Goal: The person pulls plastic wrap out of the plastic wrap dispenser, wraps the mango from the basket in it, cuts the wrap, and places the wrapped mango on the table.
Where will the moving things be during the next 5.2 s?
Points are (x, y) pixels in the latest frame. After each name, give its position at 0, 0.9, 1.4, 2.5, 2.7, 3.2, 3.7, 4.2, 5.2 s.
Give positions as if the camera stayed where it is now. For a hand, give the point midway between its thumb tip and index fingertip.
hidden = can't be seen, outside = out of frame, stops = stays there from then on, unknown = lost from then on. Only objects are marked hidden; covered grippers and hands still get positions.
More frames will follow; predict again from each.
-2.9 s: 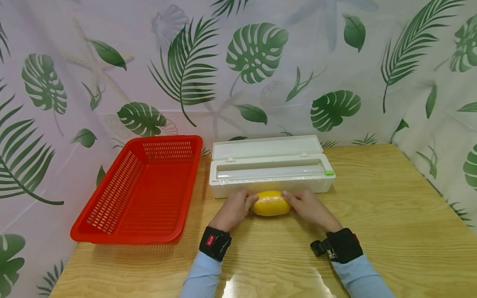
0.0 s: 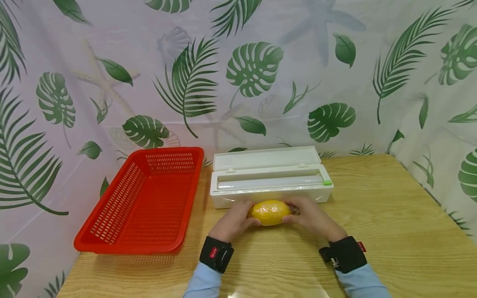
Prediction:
yellow mango: (271, 213) (273, 214) (273, 214) (277, 219) (280, 221) (275, 223) stops
clear plastic wrap sheet: (271, 208) (272, 208) (272, 209) (274, 211) (276, 213) (307, 222) stops
left hand: (265, 211) (266, 211) (265, 211) (263, 206) (262, 202) (291, 191) (321, 181) (326, 186) (322, 183)
right hand: (283, 206) (282, 206) (282, 208) (287, 204) (291, 201) (328, 192) (321, 187) (321, 189) (323, 193)

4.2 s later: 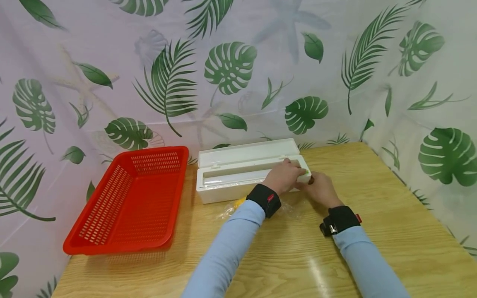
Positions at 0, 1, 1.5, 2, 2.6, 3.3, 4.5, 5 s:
green cutter slider: hidden hidden hidden hidden hidden (291, 174) (282, 175) (276, 175)
left hand: (304, 176) (301, 173) (301, 172) (297, 173) (293, 173) (290, 173) (282, 174) (277, 175)

